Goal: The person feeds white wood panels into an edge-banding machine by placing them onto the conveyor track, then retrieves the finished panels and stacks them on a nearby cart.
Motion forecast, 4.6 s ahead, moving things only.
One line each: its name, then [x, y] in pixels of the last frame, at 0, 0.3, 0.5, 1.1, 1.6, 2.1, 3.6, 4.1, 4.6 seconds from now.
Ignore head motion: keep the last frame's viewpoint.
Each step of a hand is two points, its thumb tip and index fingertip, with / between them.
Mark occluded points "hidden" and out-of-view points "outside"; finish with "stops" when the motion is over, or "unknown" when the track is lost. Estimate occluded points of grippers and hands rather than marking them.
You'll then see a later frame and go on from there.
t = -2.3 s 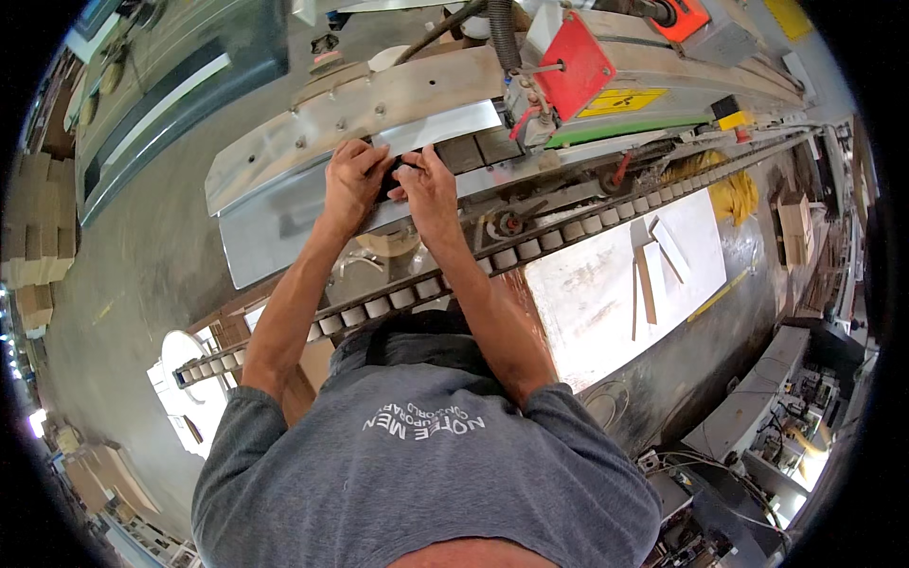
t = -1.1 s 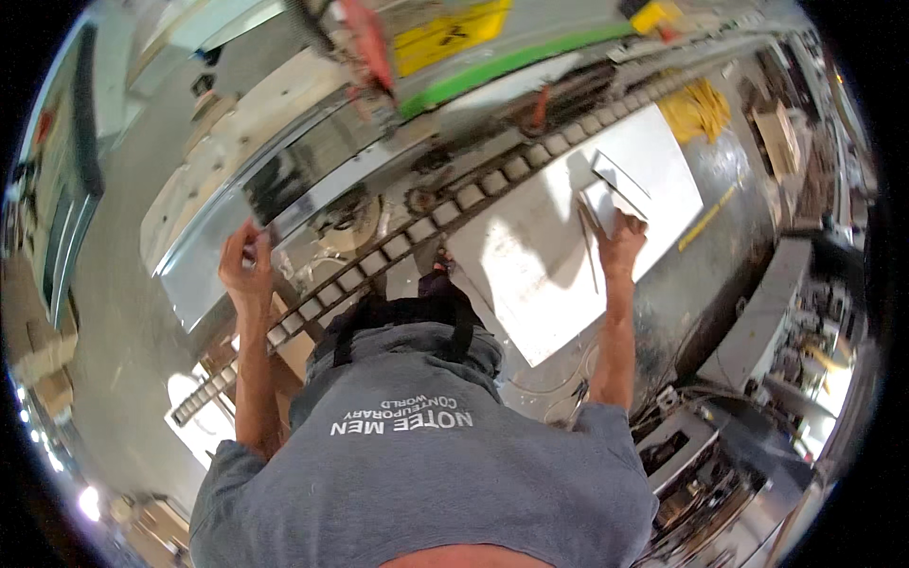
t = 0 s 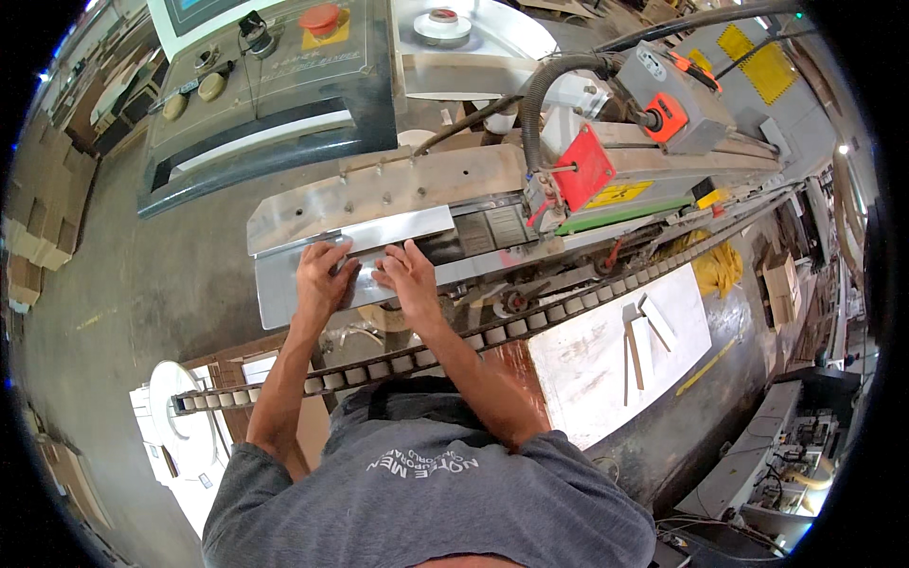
narrow white wood panel: [393, 229] [394, 228] [401, 228] [467, 212] [497, 205] hidden hidden hidden hidden
narrow white wood panel: [641, 352] [641, 352] [641, 352] [641, 352] [641, 352] [636, 341] [398, 229] [444, 218] [500, 206]
left hand: [352, 264]/[347, 244] [355, 255]/[352, 239] [360, 254]/[357, 238] [419, 239]/[419, 225] [482, 222]/[480, 212] [453, 231]/[453, 216] [358, 255]/[354, 238] [398, 245]/[395, 227] [483, 223]/[482, 211]
right hand: [387, 256]/[404, 240] [389, 254]/[404, 241] [393, 252]/[400, 241] [457, 234]/[460, 245] [506, 282]/[512, 260] [627, 357]/[644, 344] [390, 259]/[405, 241] [433, 242]/[434, 237] [509, 254]/[511, 234]

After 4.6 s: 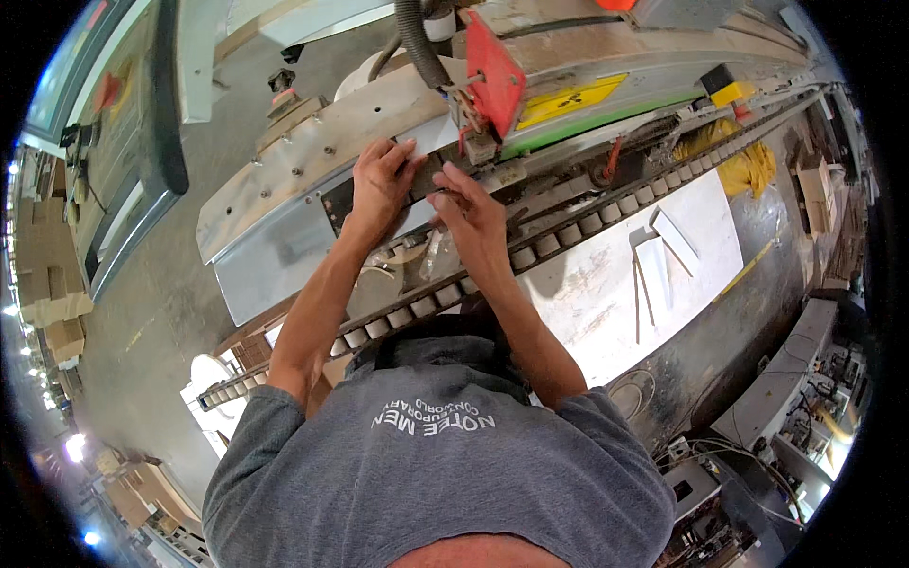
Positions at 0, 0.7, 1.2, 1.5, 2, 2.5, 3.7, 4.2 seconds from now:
narrow white wood panel: [653, 280] [654, 264] [406, 233] [333, 204] [330, 192] [374, 163] hidden hidden
narrow white wood panel: [641, 302] [641, 302] [641, 302] [641, 302] [641, 302] [641, 302] [630, 287] [448, 252]
left hand: [418, 160]/[413, 146] [381, 202]/[379, 185] [391, 279]/[381, 242] [329, 234]/[315, 210] [308, 227]/[301, 214] [344, 199]/[339, 188] [389, 206]/[385, 191] [435, 303]/[427, 251]
right hand: [446, 197]/[451, 168] [643, 273]/[660, 265] [436, 232]/[429, 212] [340, 237]/[363, 204] [334, 220]/[349, 196] [374, 189]/[383, 177] [617, 303]/[639, 290] [491, 254]/[482, 229]

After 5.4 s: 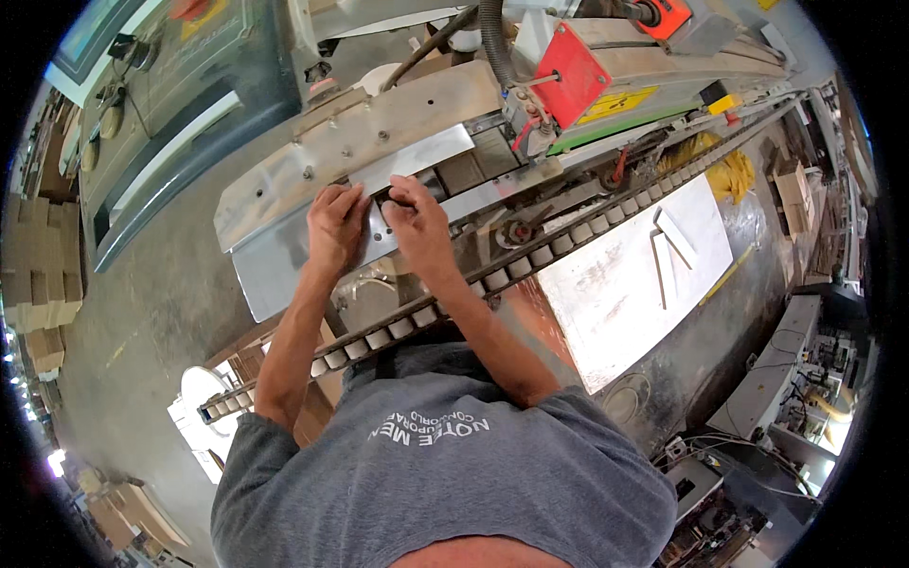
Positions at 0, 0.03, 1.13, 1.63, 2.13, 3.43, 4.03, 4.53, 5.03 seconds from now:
narrow white wood panel: [663, 270] [663, 270] [663, 270] [632, 279] [400, 195] [411, 159] [471, 125] hidden hidden
narrow white wood panel: [676, 239] [676, 239] [676, 239] [676, 239] [676, 239] [676, 239] [677, 228] [637, 244] [432, 204]
left hand: [364, 199]/[362, 189] [370, 196]/[368, 186] [411, 181]/[409, 166] [514, 281]/[512, 250] [383, 242]/[379, 212] [367, 197]/[365, 179] [465, 144]/[463, 127] [427, 199]/[424, 178] [392, 255]/[391, 217]
right hand: [387, 207]/[397, 177] [392, 203]/[402, 175] [651, 256]/[659, 244] [634, 278]/[634, 270] [410, 240]/[412, 213] [409, 182]/[414, 174] [655, 213]/[662, 200] [647, 246]/[651, 241] [449, 227]/[444, 205]

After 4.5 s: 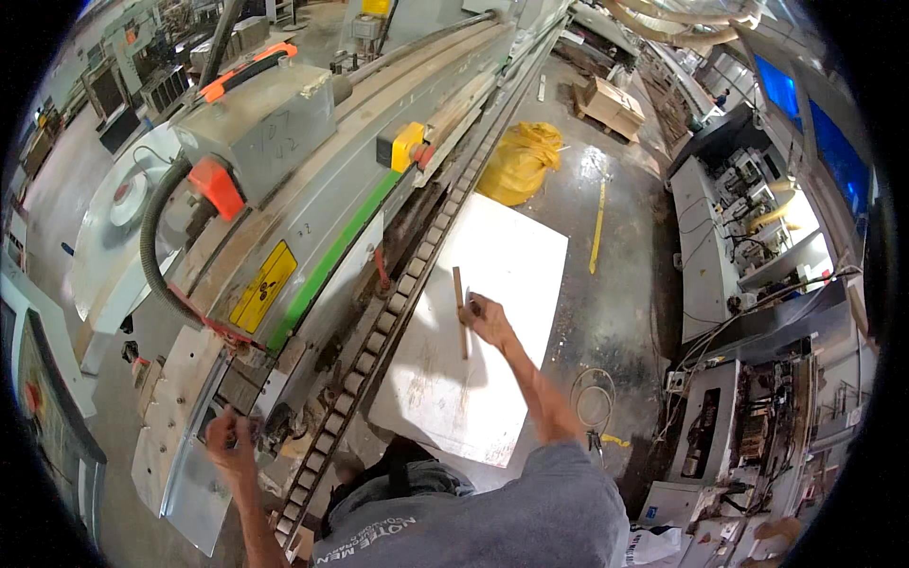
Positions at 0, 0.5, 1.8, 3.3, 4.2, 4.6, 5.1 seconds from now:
narrow white wood panel: [462, 312] [248, 423] [204, 422] hidden hidden hidden hidden
left hand: [240, 421]/[229, 407] [247, 472]/[227, 447] [201, 463]/[189, 453] [318, 549]/[305, 549] outside [311, 554]/[313, 550] [294, 550]/[295, 547]
right hand: [460, 316]/[465, 305] [266, 434]/[257, 415] [213, 450]/[218, 423] [377, 524]/[359, 521] [293, 514]/[301, 508] [249, 507]/[252, 503] [261, 516]/[261, 512]

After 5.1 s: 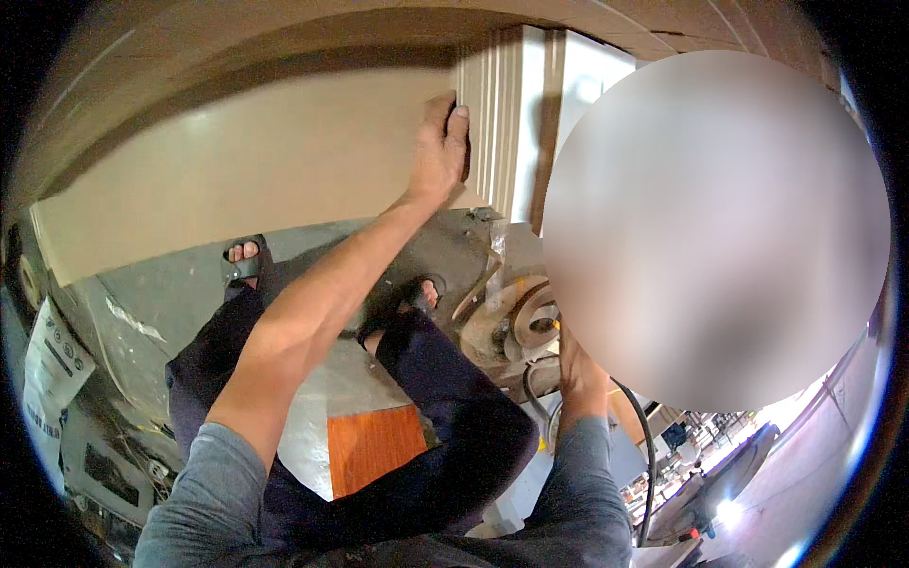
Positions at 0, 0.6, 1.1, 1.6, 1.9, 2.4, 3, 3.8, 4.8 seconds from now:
stack of white wood panels: [537, 125] [540, 144] [510, 210] [508, 211] [510, 210] [503, 221] [505, 226] [496, 237] [414, 446]
left hand: [462, 111]/[455, 97] [449, 115]/[447, 105] [427, 162]/[427, 154] [415, 200]/[405, 202] [412, 214]/[407, 227] [400, 219]/[402, 220] [406, 232]/[385, 225] [413, 169]/[418, 174] [286, 291]/[306, 293]
right hand: [562, 154]/[554, 145] [549, 175]/[544, 166] [538, 215]/[535, 204] [527, 245]/[525, 233] [523, 254]/[522, 241] [522, 276]/[521, 261] [528, 319]/[528, 303] [521, 365]/[523, 347] [456, 455]/[465, 427]

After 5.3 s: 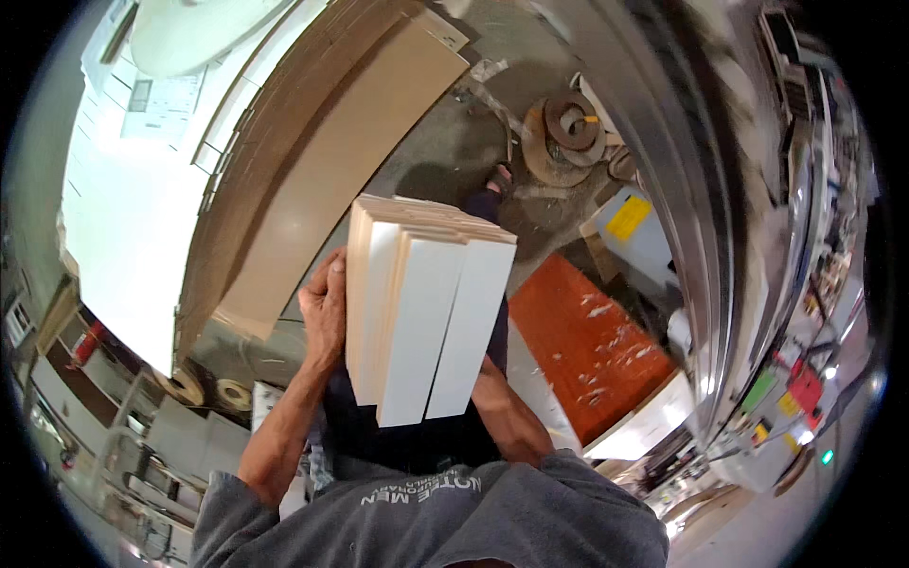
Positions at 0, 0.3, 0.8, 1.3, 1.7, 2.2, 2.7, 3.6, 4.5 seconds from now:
stack of white wood panels: [423, 310] [467, 363] [590, 412] [623, 412] [630, 403] [635, 410] [625, 402] [634, 414] [654, 429]
left hand: [341, 261]/[353, 256] [431, 299]/[430, 290] [631, 381]/[607, 385] [650, 397]/[635, 400] [650, 388]/[636, 386] [658, 395]/[639, 397] [646, 383]/[630, 386] [646, 402]/[639, 399] [663, 396]/[672, 391]
right hand: [490, 299]/[499, 279] [515, 362]/[523, 338] [579, 420]/[583, 404] [611, 418]/[613, 406] [619, 417]/[621, 404] [626, 416]/[627, 403] [615, 417]/[628, 406] [636, 423]/[630, 413] [617, 466]/[613, 453]

